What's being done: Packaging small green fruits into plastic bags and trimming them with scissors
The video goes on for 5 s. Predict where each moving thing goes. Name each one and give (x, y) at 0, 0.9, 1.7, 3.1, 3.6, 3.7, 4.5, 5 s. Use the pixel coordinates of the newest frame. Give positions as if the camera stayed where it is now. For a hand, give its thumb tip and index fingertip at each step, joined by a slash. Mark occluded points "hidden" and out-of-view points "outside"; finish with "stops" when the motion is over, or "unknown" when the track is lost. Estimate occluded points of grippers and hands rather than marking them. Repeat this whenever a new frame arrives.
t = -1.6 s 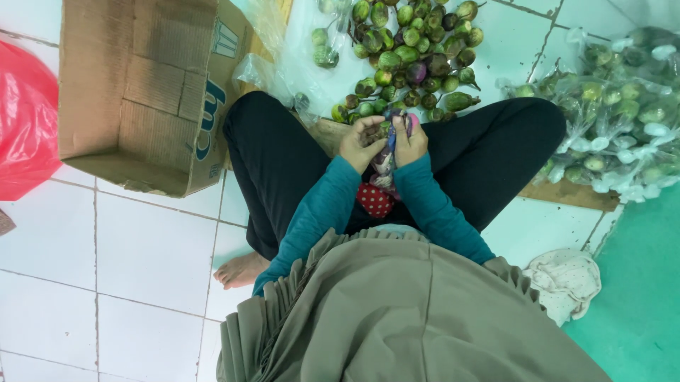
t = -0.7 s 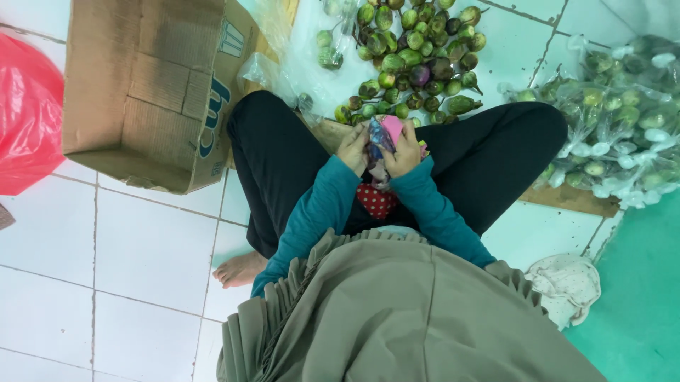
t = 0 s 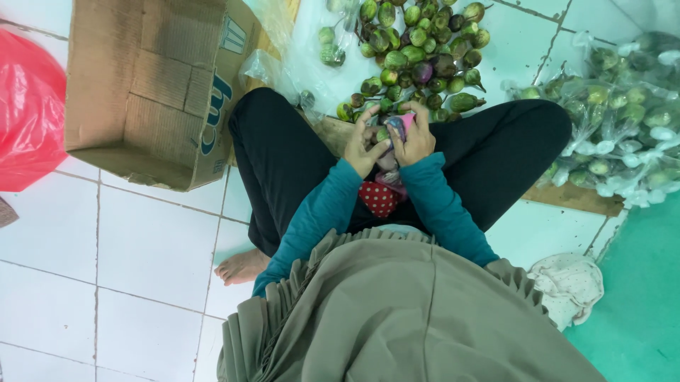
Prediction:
pink and purple patterned cloth: (393, 154) (400, 160) (386, 153) (399, 150) (384, 159) (382, 161) (388, 170) (415, 152)
small round green fruit: (381, 134) (383, 127) hidden (356, 138) (360, 144) (355, 145) (353, 144) (393, 154)
left hand: (388, 136)/(377, 102) (383, 126)/(381, 114) (382, 124)/(382, 118) (377, 135)/(368, 131) (388, 143)/(385, 141) (381, 145)/(379, 143) (379, 145)/(378, 142) (415, 151)/(405, 144)
right hand: (389, 124)/(394, 115) (407, 114)/(413, 112) (384, 130)/(391, 120) (433, 110)/(425, 106) (386, 146)/(386, 114) (385, 153)/(383, 134) (397, 163)/(403, 173) (433, 114)/(412, 119)

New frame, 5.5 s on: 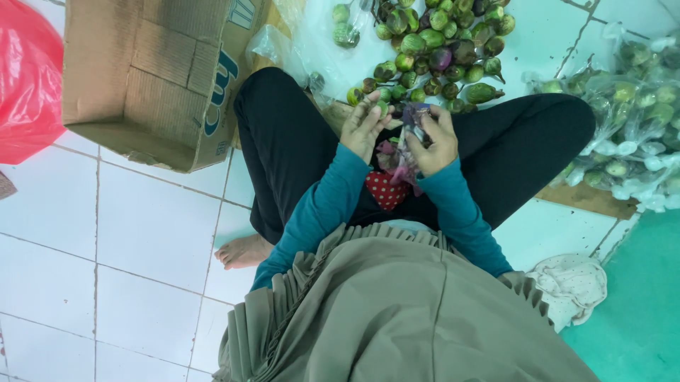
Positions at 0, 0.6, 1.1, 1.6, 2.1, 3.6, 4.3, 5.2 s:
pink and purple patterned cloth: (404, 149) (390, 136) (388, 139) (387, 139) (390, 148) (385, 143) (385, 144) (387, 152)
left hand: (379, 108)/(381, 94) (371, 104)/(369, 85) (368, 107)/(367, 90) (372, 110)/(374, 91) (378, 117)/(376, 99) (370, 116)/(357, 88) (373, 110)/(369, 90) (383, 115)/(380, 92)
right hand: (412, 128)/(418, 114) (383, 121)/(382, 103) (378, 130)/(375, 112) (380, 130)/(376, 111) (395, 121)/(389, 102) (382, 134)/(376, 118) (387, 131)/(383, 110) (401, 120)/(397, 101)

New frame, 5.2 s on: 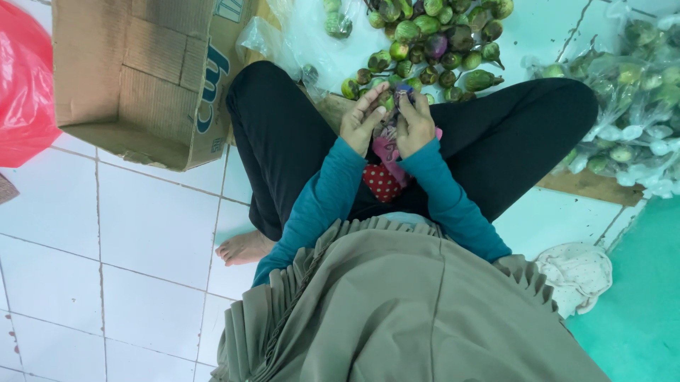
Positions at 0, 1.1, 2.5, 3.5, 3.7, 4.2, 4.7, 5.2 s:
pink and purple patterned cloth: (390, 143) (393, 148) (394, 141) (402, 145) (403, 140) (401, 132) (404, 126) (412, 121)
small round green fruit: (387, 103) (397, 106) (379, 113) (384, 99) (385, 97) (389, 95) (393, 88) (400, 77)
small clear plastic bag with green fruits: (338, 17) (338, 17) (338, 17) (338, 17) (338, 17) (338, 17) outside (378, 56)
left hand: (385, 106)/(381, 82) (400, 111)/(394, 89) (389, 116)/(357, 75) (390, 105)/(366, 67) (392, 105)/(374, 64) outside outside (378, 60)/(367, 61)
right hand: (403, 110)/(399, 91) (408, 108)/(403, 87) (397, 109)/(387, 99) (390, 90)/(401, 90) (395, 93)/(403, 89) (404, 83)/(405, 83) (404, 76)/(408, 77) (417, 73)/(427, 73)

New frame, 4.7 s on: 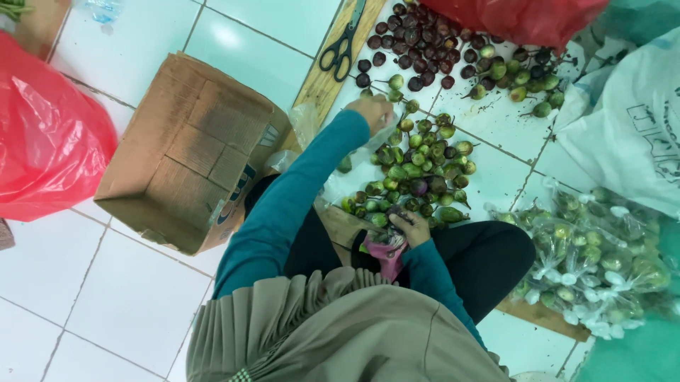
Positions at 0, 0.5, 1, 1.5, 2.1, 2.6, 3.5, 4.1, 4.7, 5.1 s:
pink and purple patterned cloth: (387, 249) (387, 272) (382, 263) (361, 248) (365, 242) (376, 252) (392, 274) stops
small clear plastic bag with green fruits: (359, 149) (367, 205) (359, 205) (353, 205) (353, 192) (353, 187) (392, 266) (419, 315) (412, 378) (414, 325)
left hand: (384, 123)/(384, 122) (370, 207)/(362, 207) (360, 207)/(359, 204) (352, 199)/(353, 200) (358, 182)/(356, 180) (354, 181)/(352, 178) (393, 227)/(390, 221) (401, 321)/(385, 246) (438, 345)/(448, 341) (423, 342)/(422, 347)
right hand: (389, 214)/(393, 213) (399, 234)/(406, 234) (391, 214)/(402, 214) (357, 197)/(370, 197) (363, 186)/(375, 185) (379, 227)/(391, 216) (432, 269)/(439, 258) (428, 293)/(445, 288) outside/(476, 380) (442, 310)/(447, 299)

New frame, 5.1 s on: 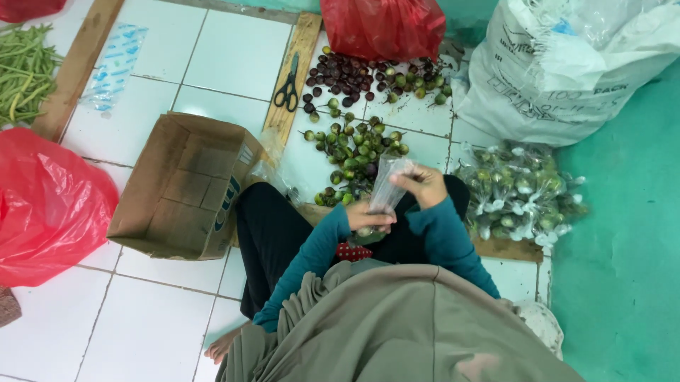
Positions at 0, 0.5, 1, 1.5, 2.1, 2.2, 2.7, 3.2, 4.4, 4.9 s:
small clear plastic bag with green fruits: (380, 204) (376, 213) (372, 207) (363, 204) (359, 206) (356, 206) (361, 216) (350, 234) (359, 214) (354, 206)
left hand: (393, 220)/(394, 227) (387, 227)/(382, 234) (380, 224)/(384, 219) (364, 207)/(371, 221) (363, 209)/(363, 222) (360, 212)/(360, 221) (362, 218)/(360, 235) (363, 223)/(361, 238) (359, 212)/(362, 211) (353, 192)/(353, 179)
right hand: (392, 177)/(393, 171) (376, 182)/(381, 178) (359, 203)/(362, 197) (390, 162)/(387, 158) (390, 162)/(389, 161) (391, 165)/(393, 151) (378, 186)/(385, 185) (363, 212)/(356, 203) (369, 202)/(366, 209) (360, 191)/(359, 199)

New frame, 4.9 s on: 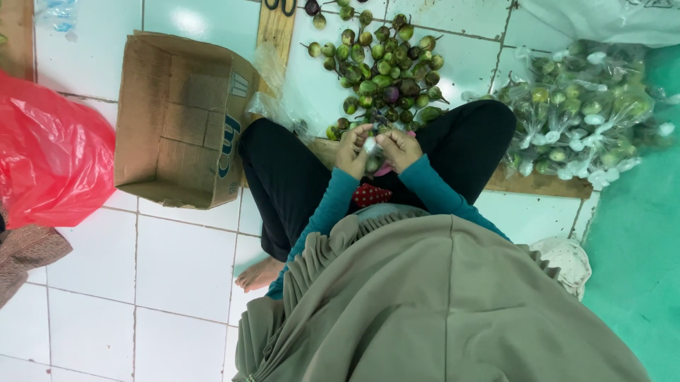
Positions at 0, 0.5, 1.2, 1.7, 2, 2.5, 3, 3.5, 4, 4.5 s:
small clear plastic bag with green fruits: (372, 155) (368, 146) (370, 157) (368, 152) (373, 155) (386, 150) (489, 139) (528, 144) hidden hidden
left hand: (370, 139)/(370, 123) (367, 142)/(366, 139) (367, 148)/(364, 149) (362, 147)/(365, 146) (367, 152)/(369, 144) (381, 150)/(386, 145) (488, 165)/(507, 132) (516, 144)/(532, 124) (493, 137)/(508, 122) (341, 135)/(344, 130)
right hand: (378, 135)/(377, 144) (370, 146)/(369, 141) (367, 153)/(368, 138) (372, 151)/(367, 136) (371, 153)/(369, 134) (392, 143)/(391, 143) (520, 128)/(511, 121) (547, 131)/(543, 128) (515, 121)/(506, 109) (348, 127)/(340, 124)

